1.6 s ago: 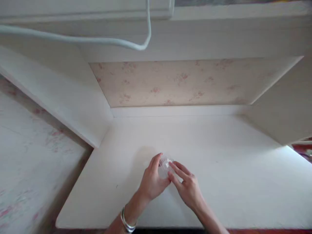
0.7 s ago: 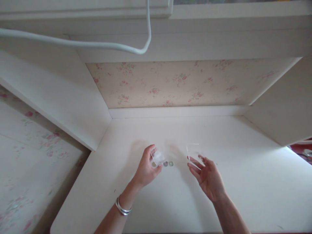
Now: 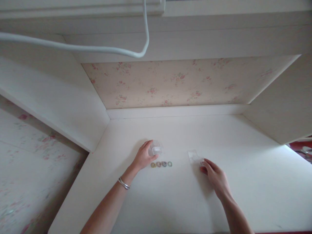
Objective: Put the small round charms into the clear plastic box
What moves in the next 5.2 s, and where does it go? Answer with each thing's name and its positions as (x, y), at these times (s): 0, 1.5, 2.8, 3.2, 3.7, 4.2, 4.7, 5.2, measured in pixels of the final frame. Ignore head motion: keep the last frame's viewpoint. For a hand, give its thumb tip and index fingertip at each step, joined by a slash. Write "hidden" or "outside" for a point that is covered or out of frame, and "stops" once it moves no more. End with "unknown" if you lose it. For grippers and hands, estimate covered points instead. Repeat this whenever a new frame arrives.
left hand: (156, 155)/(153, 141) (145, 168)/(148, 167) (149, 170)/(152, 168) (153, 169)/(155, 170) (153, 150)/(154, 151) (147, 149)/(148, 148) (144, 161)/(147, 161) (147, 166)/(150, 166)
right hand: (204, 162)/(203, 160) (153, 167)/(155, 171) (171, 158)/(168, 158) (175, 166)/(173, 166) (176, 165)/(173, 165) (176, 165)/(172, 166) (156, 169)/(155, 170) (155, 163)/(154, 165)

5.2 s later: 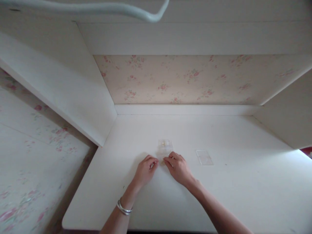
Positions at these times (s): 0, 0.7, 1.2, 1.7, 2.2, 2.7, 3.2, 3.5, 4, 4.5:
yellow ring charm: (163, 163) (163, 163) (163, 165) (165, 166) (167, 167) (167, 167) (167, 167) (165, 168) (165, 160) (163, 142)
left hand: (158, 162)/(160, 162) (162, 168)/(164, 168) (162, 166)/(162, 168) (164, 167)/(166, 169) (164, 163)/(165, 166) (163, 143)/(163, 146) (158, 150)/(158, 151) (157, 157)/(157, 157) (158, 159)/(159, 160) (158, 160)/(160, 162)
right hand: (167, 160)/(164, 162) (170, 142)/(167, 143) (177, 166)/(173, 165) (176, 174)/(171, 176) (177, 175)/(173, 176) (178, 175)/(173, 176) (174, 175)/(170, 174) (168, 172)/(166, 175) (168, 162)/(165, 165) (165, 143)/(163, 145)

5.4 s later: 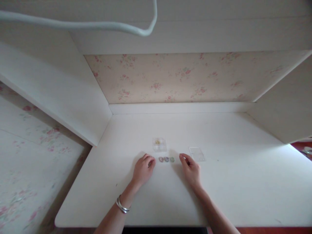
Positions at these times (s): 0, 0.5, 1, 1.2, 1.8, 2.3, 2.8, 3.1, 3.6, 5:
left hand: (155, 160)/(156, 162) (162, 162)/(164, 161) (163, 162)/(166, 161) (163, 160)/(164, 159) (152, 148)/(153, 146) (150, 154)/(152, 153) (151, 156)/(153, 156) (151, 156)/(153, 156) (151, 157)/(154, 158) (158, 154)/(160, 154)
right hand: (182, 157)/(180, 157) (181, 157)/(178, 157) (180, 158)/(177, 158) (180, 158)/(177, 158) (178, 160)/(174, 160) (164, 162)/(162, 163) (164, 163)/(160, 162) (162, 154)/(160, 153) (165, 152)/(163, 152) (170, 165)/(166, 166)

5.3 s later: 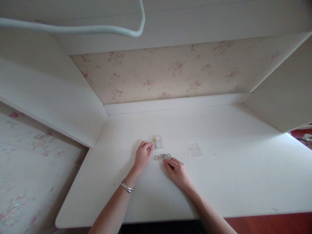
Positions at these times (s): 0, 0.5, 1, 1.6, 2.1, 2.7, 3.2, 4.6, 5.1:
pink ring charm: (156, 158) (156, 158) (156, 158) (156, 158) (156, 158) (157, 158) (157, 159) (156, 156) (155, 144)
left hand: (152, 146)/(154, 145) (147, 154)/(149, 154) (147, 156)/(150, 155) (147, 157)/(150, 157) (150, 159)/(154, 159) (157, 160)/(159, 161) (153, 147)/(154, 147) (146, 156)/(149, 156) (146, 156)/(149, 157)
right hand: (166, 163)/(162, 163) (159, 162)/(156, 159) (158, 161)/(156, 161) (154, 149)/(153, 150) (167, 166)/(164, 165) (168, 164)/(165, 163) (169, 163)/(166, 162) (158, 159)/(156, 160) (156, 146)/(155, 146)

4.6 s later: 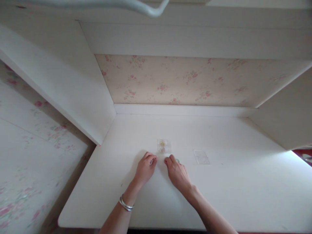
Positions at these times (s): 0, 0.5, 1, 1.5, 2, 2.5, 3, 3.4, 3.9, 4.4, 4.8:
pink ring charm: (165, 160) (163, 148) stops
left hand: (156, 159)/(159, 159) (156, 159)/(158, 160) (159, 160)/(161, 161) (174, 164)/(176, 162) (174, 163)/(176, 163) (172, 153)/(172, 152) (167, 157)/(168, 156) (165, 162)/(167, 162) (164, 163)/(167, 164) (164, 164)/(166, 165) (170, 166)/(173, 166)
right hand: (168, 163)/(165, 164) (166, 150)/(164, 150) (185, 157)/(181, 157) (186, 159)/(182, 159) (186, 159)/(183, 159) (186, 159)/(182, 159) (182, 163)/(178, 161) (176, 165)/(173, 165) (174, 153)/(171, 152) (178, 152)/(174, 152) (186, 159)/(182, 159)

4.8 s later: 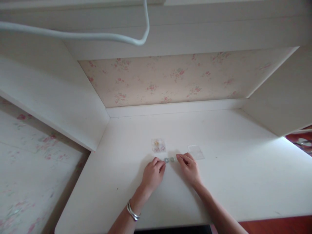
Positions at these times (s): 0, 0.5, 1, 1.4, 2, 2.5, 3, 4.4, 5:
purple-gray ring charm: (167, 160) (168, 160) (168, 161) (167, 162) (167, 164) (167, 164) (168, 164) hidden (164, 148)
left hand: (164, 165)/(167, 165) (168, 164)/(170, 165) (163, 153)/(165, 154) (163, 150)/(165, 149) (163, 166)/(166, 166) (163, 167)/(166, 168) (168, 167)/(170, 167) (160, 161)/(162, 162) (159, 163)/(161, 165)
right hand: (178, 156)/(176, 156) (178, 158)/(175, 158) (171, 167)/(167, 164) (171, 166)/(168, 167) (170, 157)/(167, 157) (170, 150)/(168, 151) (179, 160)/(175, 158) (170, 168)/(169, 170) (165, 148)/(164, 149)

